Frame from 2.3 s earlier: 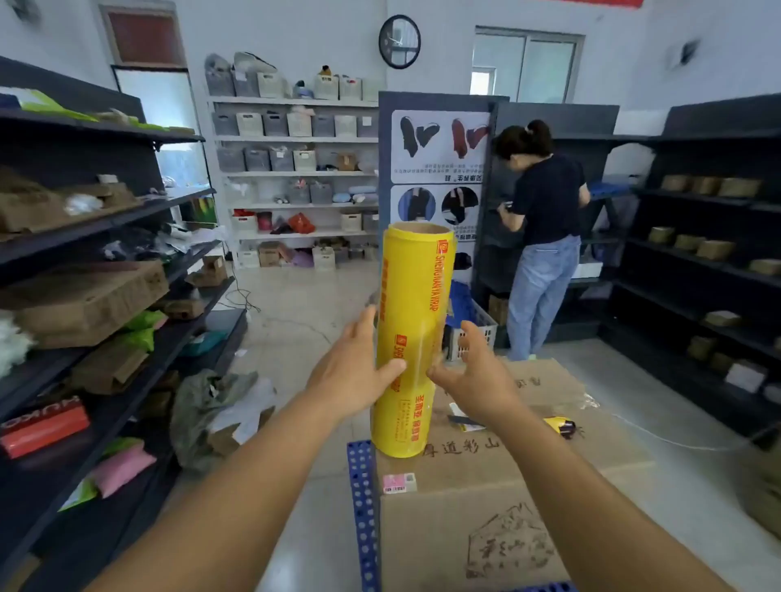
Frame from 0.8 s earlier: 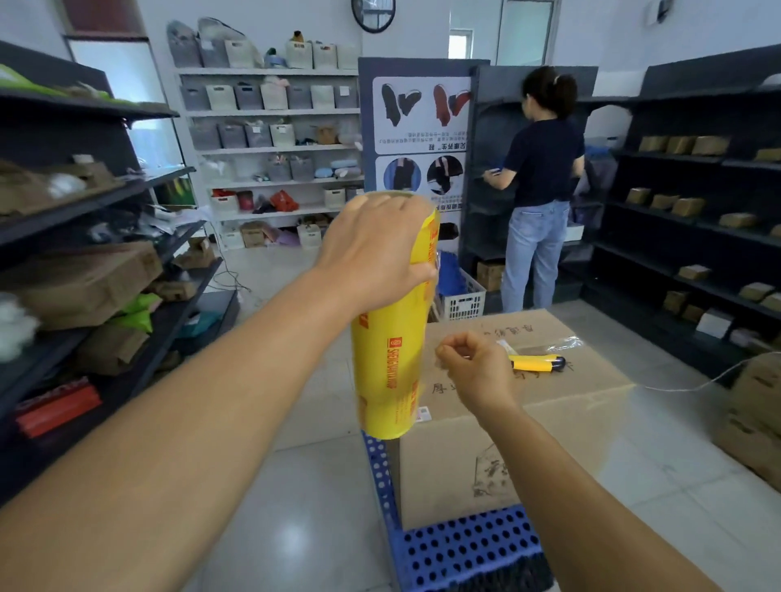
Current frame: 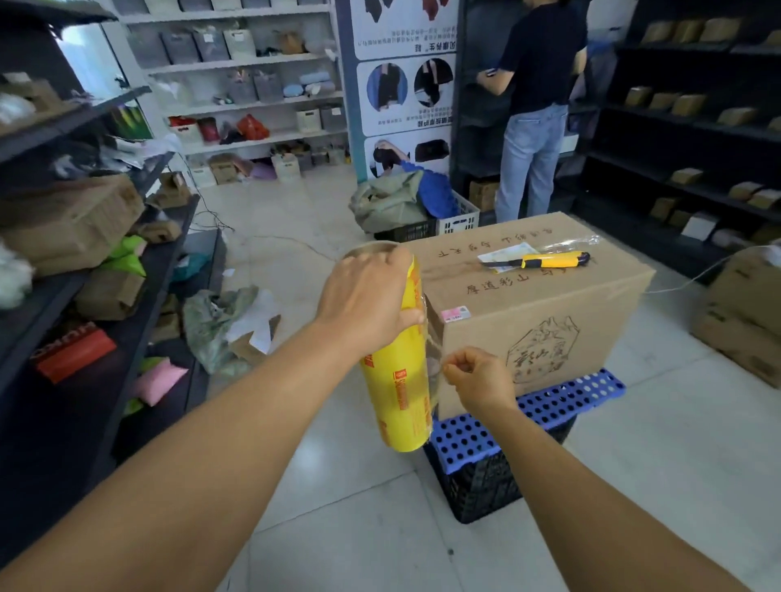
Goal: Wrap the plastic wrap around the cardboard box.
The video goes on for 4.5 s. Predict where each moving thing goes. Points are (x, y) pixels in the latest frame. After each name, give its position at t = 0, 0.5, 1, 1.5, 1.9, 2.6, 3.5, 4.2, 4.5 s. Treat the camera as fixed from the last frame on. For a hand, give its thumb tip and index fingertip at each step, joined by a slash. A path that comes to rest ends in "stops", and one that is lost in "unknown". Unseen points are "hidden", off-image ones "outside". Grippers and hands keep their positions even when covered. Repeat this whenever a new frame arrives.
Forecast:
yellow roll of plastic wrap: (394, 354) (401, 363) (406, 346) (407, 347) (408, 348) (408, 347) (398, 339) (393, 324) (400, 327)
left hand: (427, 309)/(403, 262) (432, 338)/(419, 304) (429, 341)/(421, 308) (426, 345)/(416, 312) (427, 344)/(418, 311) (434, 333)/(429, 302) (400, 332)/(416, 309) (397, 316)/(406, 294) (398, 317)/(412, 294)
right hand: (449, 367)/(444, 370) (452, 386)/(448, 388) (452, 377)/(447, 376) (453, 376)/(451, 375) (452, 377)/(459, 385) (455, 374)/(468, 375) (459, 341)/(451, 343) (445, 367)/(456, 369) (409, 397)/(406, 387)

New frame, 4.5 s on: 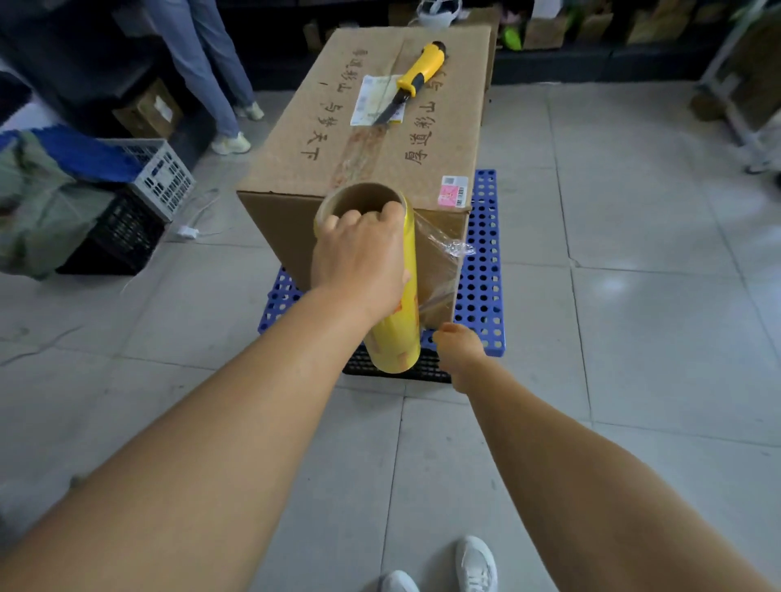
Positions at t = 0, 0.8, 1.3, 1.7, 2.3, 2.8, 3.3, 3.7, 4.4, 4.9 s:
yellow roll of plastic wrap: (382, 283) (377, 283) (377, 284) (377, 286) (404, 290) (403, 293) (400, 302) (398, 301) (390, 294) (389, 297)
left hand: (410, 262)/(394, 217) (403, 265)/(389, 225) (403, 271)/(391, 232) (404, 273)/(391, 235) (437, 263)/(427, 226) (437, 264)/(423, 228) (438, 290)/(409, 253) (388, 289)/(380, 263) (360, 283)/(356, 255) (365, 283)/(353, 251)
right hand: (439, 341)/(428, 336) (430, 336)/(425, 317) (430, 332)/(421, 322) (431, 333)/(418, 315) (443, 335)/(443, 343) (472, 344)/(467, 344) (440, 347)/(430, 334) (423, 363)/(421, 353) (448, 328)/(460, 310) (408, 369)/(401, 360)

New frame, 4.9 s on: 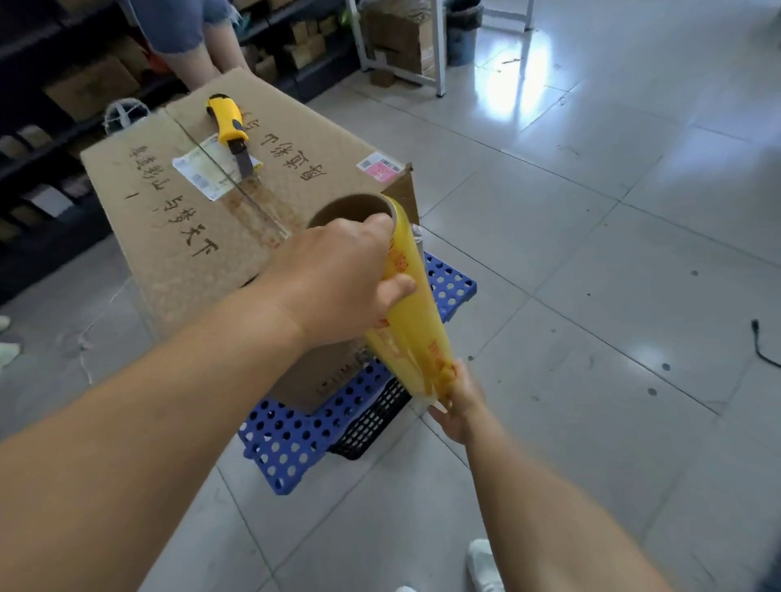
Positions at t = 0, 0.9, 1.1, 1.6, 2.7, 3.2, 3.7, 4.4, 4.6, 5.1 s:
yellow roll of plastic wrap: (398, 305) (345, 366) (332, 374) (288, 410) (178, 420) (178, 379) (138, 383) (148, 358) (150, 356) (131, 343)
left hand: (421, 272)/(384, 257) (350, 312)/(299, 293) (304, 351)/(278, 316) (235, 395)/(190, 367) (67, 429)/(46, 379) (19, 386)/(43, 344) outside (22, 310)/(40, 285) (18, 305)/(43, 280) outside/(23, 266)
right hand: (445, 360)/(430, 363) (407, 419)/(395, 437) (402, 429)/(387, 441) (376, 454)/(364, 469) (280, 454)/(287, 451) (264, 442)/(275, 442) (220, 451)/(235, 447) (191, 450)/(224, 436) (200, 450)/(219, 434) (171, 423)/(191, 417)

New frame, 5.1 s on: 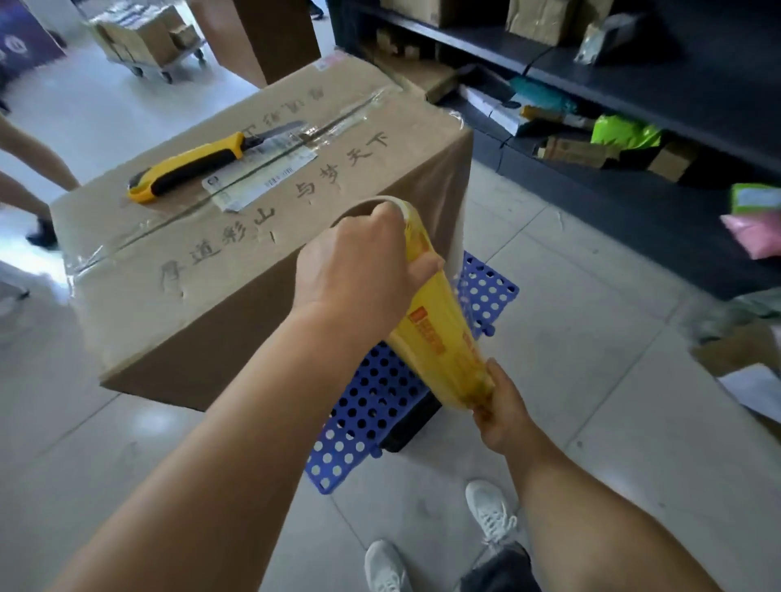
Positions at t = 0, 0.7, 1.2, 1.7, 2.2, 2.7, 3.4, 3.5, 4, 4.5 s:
yellow roll of plastic wrap: (427, 311) (374, 366) (320, 408) (256, 444) (189, 468) (134, 449) (134, 383) (143, 384) (144, 390) (138, 399)
left hand: (439, 246)/(398, 223) (354, 321)/(319, 289) (268, 396)/(236, 362) (155, 455)/(131, 412) (50, 524)/(29, 477) outside outside outside outside outside
right hand: (482, 361)/(470, 365) (442, 417)/(436, 430) (393, 461)/(385, 465) (354, 489)/(346, 494) (291, 509)/(300, 510) (245, 484)/(249, 483) (228, 434)/(210, 433) (227, 436)/(223, 432) (216, 471)/(219, 455) (193, 479)/(198, 459)

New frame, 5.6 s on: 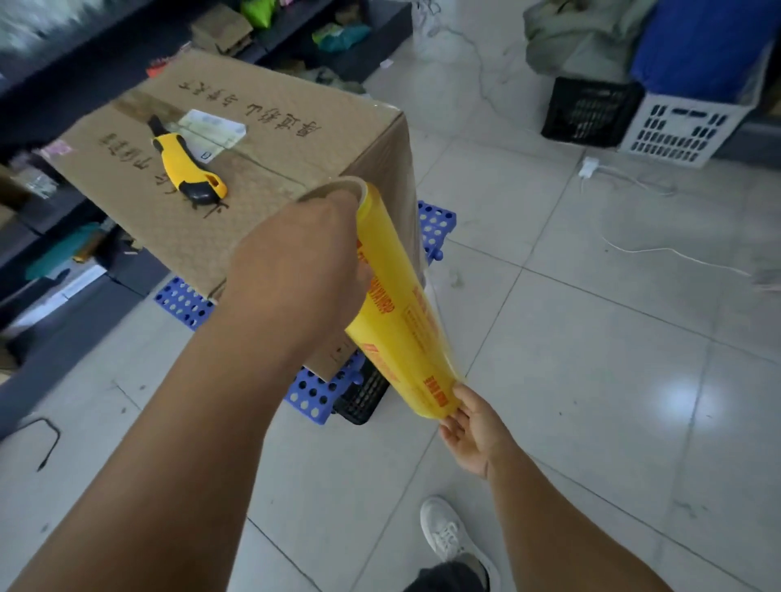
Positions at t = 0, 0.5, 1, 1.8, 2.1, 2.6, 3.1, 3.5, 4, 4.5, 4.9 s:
yellow roll of plastic wrap: (389, 305) (341, 351) (287, 399) (180, 395) (173, 381) (176, 354) (175, 345) (136, 338) (93, 343) (62, 317) (48, 291)
left hand: (372, 248)/(356, 199) (313, 299)/(261, 268) (252, 350)/(197, 335) (49, 374)/(66, 308) (30, 368)/(35, 318) (30, 341)/(50, 294) (20, 315)/(32, 284) outside/(6, 268) outside outside outside
right hand: (448, 387)/(436, 393) (428, 414)/(421, 427) (375, 458)/(376, 467) (274, 448)/(272, 461) (268, 439)/(273, 442) (258, 428)/(256, 419) (243, 430)/(262, 433) (176, 421)/(204, 423) (131, 433)/(160, 436) (103, 399)/(132, 398) (87, 365)/(113, 372)

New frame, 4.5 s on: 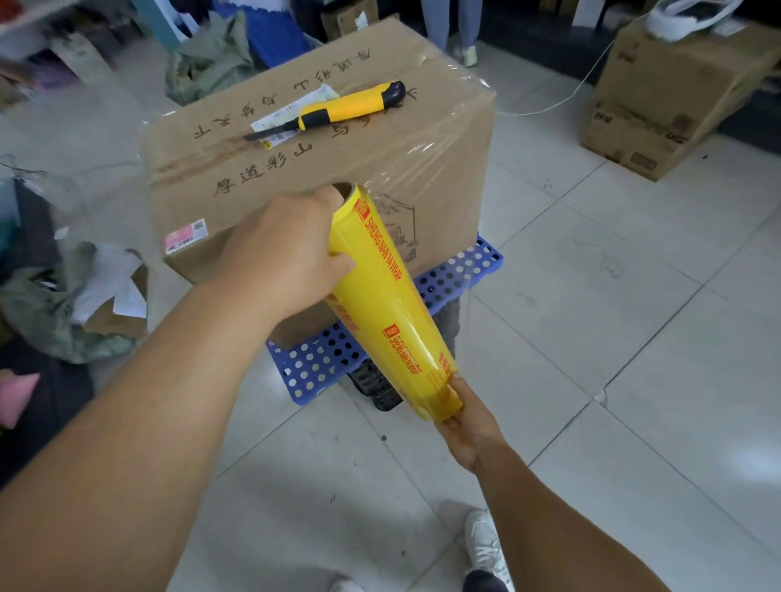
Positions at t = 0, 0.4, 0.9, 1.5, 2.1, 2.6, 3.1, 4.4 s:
yellow roll of plastic wrap: (388, 305) (340, 332) (285, 353) (250, 344) (226, 350) (193, 355) (176, 327) (188, 266)
left hand: (356, 256)/(338, 218) (287, 293)/(277, 253) (211, 307)/(209, 258) (173, 312)/(149, 285) (113, 324)/(118, 289) (76, 327)/(85, 293) (57, 313)/(41, 288) (70, 219)/(78, 194)
right hand: (446, 376)/(439, 383) (396, 407)/(397, 415) (351, 412)/(360, 427) (327, 398)/(327, 412) (294, 425)/(287, 421) (273, 423)/(260, 427) (252, 392)/(248, 393) (226, 346)/(232, 339)

